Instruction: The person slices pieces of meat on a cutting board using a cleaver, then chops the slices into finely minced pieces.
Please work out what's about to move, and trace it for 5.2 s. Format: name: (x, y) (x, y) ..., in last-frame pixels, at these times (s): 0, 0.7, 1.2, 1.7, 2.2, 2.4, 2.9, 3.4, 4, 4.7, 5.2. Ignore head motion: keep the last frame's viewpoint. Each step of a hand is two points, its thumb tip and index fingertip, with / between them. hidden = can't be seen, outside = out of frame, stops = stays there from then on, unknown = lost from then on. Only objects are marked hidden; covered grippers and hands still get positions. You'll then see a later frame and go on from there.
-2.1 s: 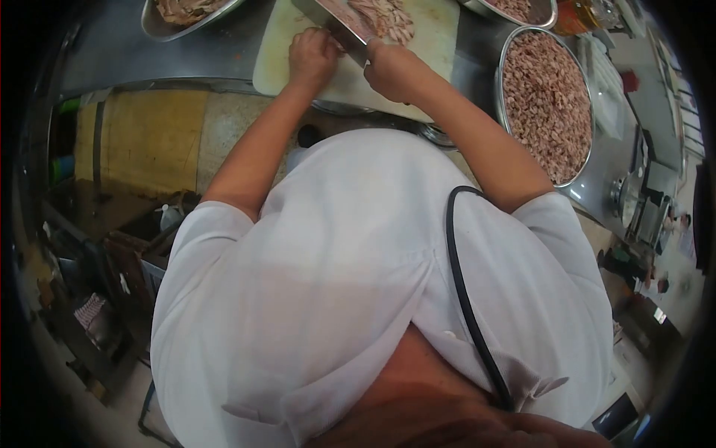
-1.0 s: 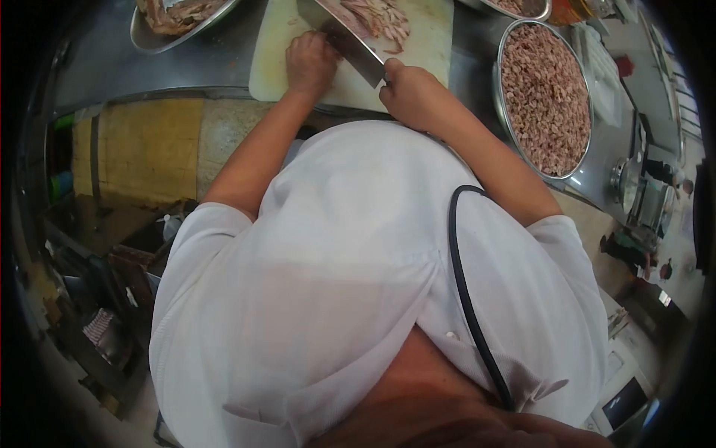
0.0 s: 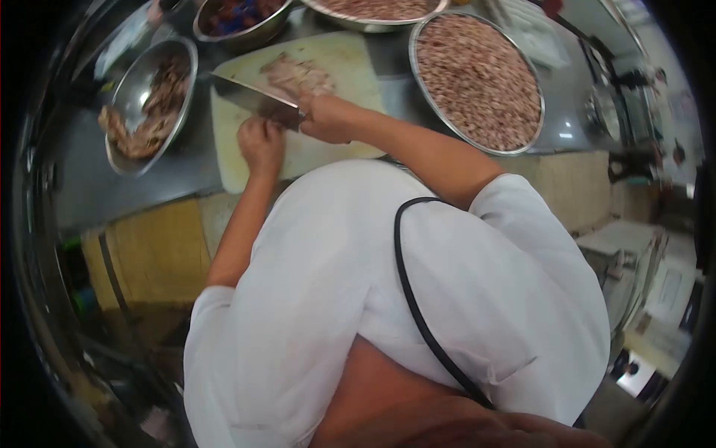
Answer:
steel cleaver: (260, 101) (296, 95) (303, 90) (304, 81) (271, 93) (293, 84) (281, 100) (294, 98) (272, 103) (275, 105) (276, 91)
bunch of sliced pink meat: (291, 87) (298, 112) (296, 125) (294, 122) (298, 119) (293, 121) (303, 120) (302, 121) (296, 119) (297, 120) (290, 123)
left hand: (273, 125)/(263, 117) (284, 97)/(262, 86) (268, 108)/(253, 100) (279, 126)/(272, 120) (296, 125)/(292, 114) (277, 122)/(274, 115) (296, 125)/(293, 113) (287, 121)/(284, 114) (296, 128)/(290, 115) (295, 129)/(287, 115) (269, 132)/(263, 122)
right hand: (307, 125)/(308, 117) (342, 128)/(338, 118) (356, 136)/(351, 121) (340, 113)/(341, 97) (319, 113)/(320, 103) (332, 108)/(333, 97) (334, 126)/(332, 114) (348, 129)/(347, 117) (322, 133)/(325, 120) (322, 136)/(327, 121) (316, 126)/(320, 111)

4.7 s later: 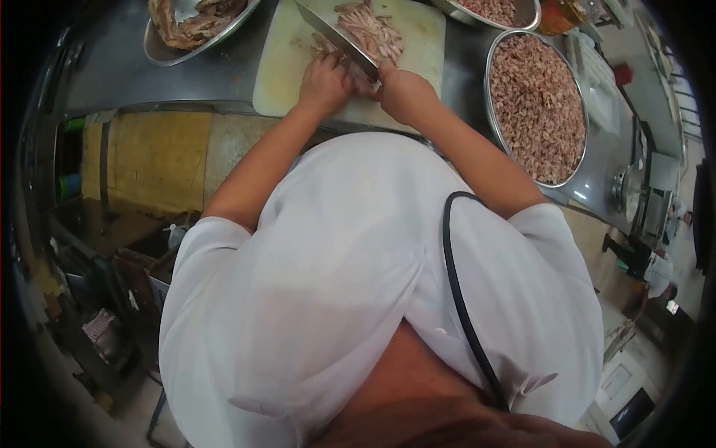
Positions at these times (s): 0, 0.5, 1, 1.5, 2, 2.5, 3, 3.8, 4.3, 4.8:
steel cleaver: (341, 43) (355, 27) (343, 33) (337, 49) (348, 64) (353, 52) (341, 60) (327, 47) (325, 54) (325, 59)
left hand: (349, 75)/(346, 58) (323, 67)/(320, 55) (336, 74)/(333, 60) (350, 98)/(347, 73) (348, 94)/(345, 79) (349, 95)/(347, 80) (345, 89)/(343, 81) (339, 92)/(338, 80) (333, 90)/(334, 79) (333, 94)/(331, 83)
right hand: (376, 91)/(386, 79) (380, 77)/(389, 65) (376, 78)/(383, 66) (375, 92)/(382, 82) (398, 114)/(400, 104) (385, 87)/(393, 75) (382, 104)/(384, 94) (367, 88)/(371, 77) (366, 90)/(370, 82) (368, 96)/(375, 88)

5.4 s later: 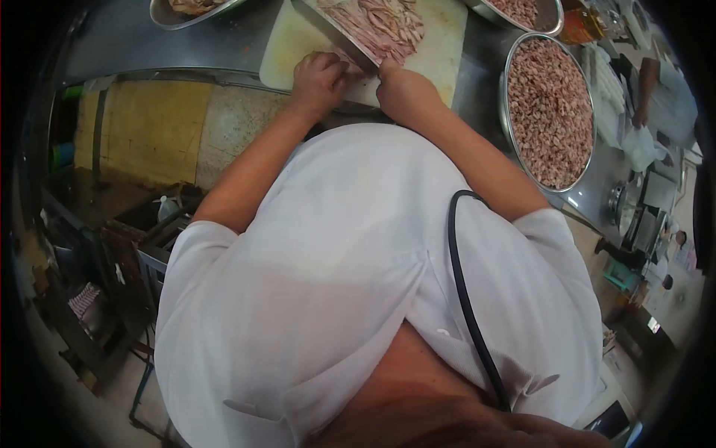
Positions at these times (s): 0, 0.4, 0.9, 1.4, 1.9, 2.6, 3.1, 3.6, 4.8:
steel cleaver: (339, 38) (354, 30) (345, 33) (334, 34) (331, 37) (342, 34) (340, 36) (364, 26) (461, 51)
bunch of sliced pink meat: (368, 34) (362, 49) (378, 32) (375, 31) (372, 32) (376, 30) (376, 30) (367, 38) (380, 36)
left hand: (344, 77)/(346, 65) (340, 74)/(339, 62) (341, 77)/(341, 67) (344, 81)/(345, 71) (334, 83)/(333, 70) (346, 80)/(349, 70) (344, 80)/(348, 72) (347, 80)/(344, 67) outside
right hand: (382, 79)/(390, 72) (388, 72)/(395, 62) (382, 74)/(388, 64) (378, 75)/(383, 67) (376, 80)/(377, 73) (378, 77)/(387, 69) (381, 73)/(388, 62) (395, 66)/(402, 60) (471, 112)/(479, 107)

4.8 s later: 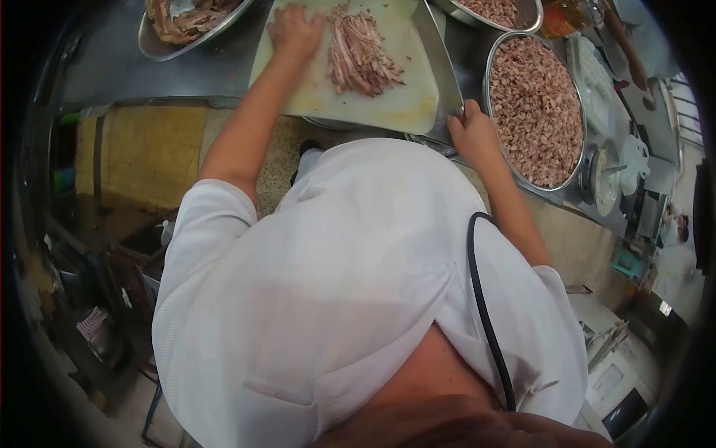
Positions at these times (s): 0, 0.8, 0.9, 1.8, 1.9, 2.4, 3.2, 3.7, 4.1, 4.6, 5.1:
steel cleaver: (439, 59) (373, 45) (349, 39) (422, 62) (429, 68) (437, 66) (413, 42) (391, 34) (393, 25) (380, 18) (375, 15)
bunch of sliced pink meat: (360, 53) (346, 43) (340, 31) (329, 45) (334, 47) (332, 45) (327, 48) (317, 42) stops
left hand: (320, 14)/(294, 3) (355, 42)/(339, 19) (351, 42)/(337, 17) (362, 34)/(347, 14) (359, 43)/(354, 17) (386, 35)/(372, 22) (385, 28)/(370, 17) (376, 32)/(366, 28) (371, 36)/(363, 29) stops
right hand: (454, 121)/(462, 114) (339, 94)/(356, 89) (307, 87)/(324, 85) (428, 120)/(428, 120) (438, 126)/(437, 125) (448, 123)/(447, 123) (431, 93)/(435, 91) (425, 88)/(428, 83) (420, 72)/(423, 69) (409, 65)/(413, 61) (400, 59)/(402, 56)

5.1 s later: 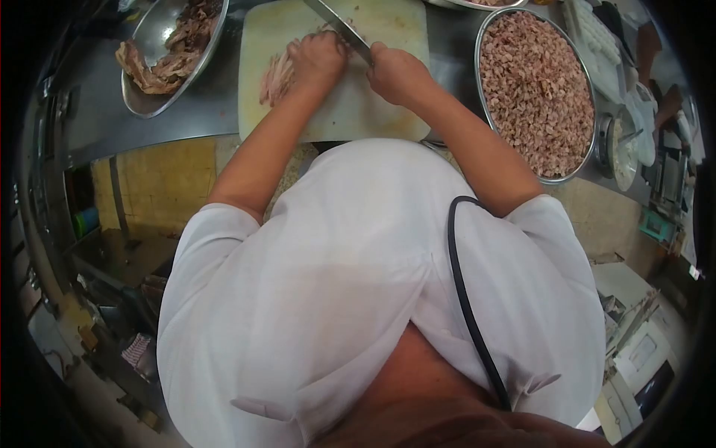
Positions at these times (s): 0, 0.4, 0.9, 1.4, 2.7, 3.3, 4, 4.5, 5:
steel cleaver: (341, 27) (361, 49) (364, 47) (348, 39) (338, 38) (332, 41) (349, 57) (355, 49) (322, 41)
left hand: (340, 44)/(332, 42) (340, 46)/(332, 40) (337, 49)/(330, 41) (335, 48)/(327, 42) (327, 44)/(318, 44) (330, 47)/(321, 44) (330, 51)/(321, 48) stops
right hand: (379, 69)/(381, 64) (406, 103)/(409, 96) (406, 99)/(410, 93) (386, 84)/(390, 78) (382, 83)/(382, 76) (374, 87)/(376, 81) (399, 107)/(406, 101) (398, 100)/(403, 93) (367, 83)/(369, 74)

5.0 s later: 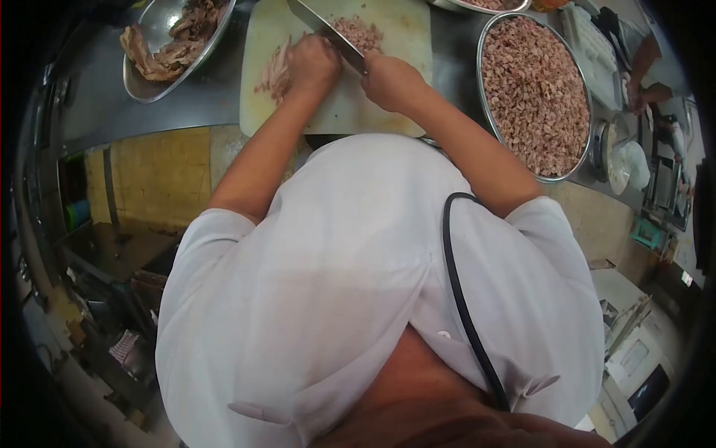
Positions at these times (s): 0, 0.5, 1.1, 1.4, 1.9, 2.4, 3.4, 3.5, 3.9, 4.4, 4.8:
steel cleaver: (330, 34) (348, 50) (340, 39) (364, 51) (325, 41) (343, 40) (340, 44) (342, 51) (304, 32) (338, 58) (301, 35)
left hand: (331, 46)/(323, 46) (331, 47)/(323, 46) (335, 60)/(312, 39) (323, 52)/(308, 40) (324, 50)/(313, 42) (316, 49)/(304, 54) (315, 52)/(305, 52) (315, 52)/(306, 53) (317, 54)/(308, 52) (312, 54)/(304, 54) (309, 53)/(301, 53)
right hand: (371, 76)/(373, 68) (402, 94)/(402, 86) (386, 79)/(390, 72) (410, 104)/(415, 98) (371, 84)/(373, 78) (385, 81)/(391, 79) (381, 85)/(392, 81) (395, 98)/(405, 93) (349, 71)/(353, 65) (394, 103)/(402, 97) (347, 70)/(349, 68)

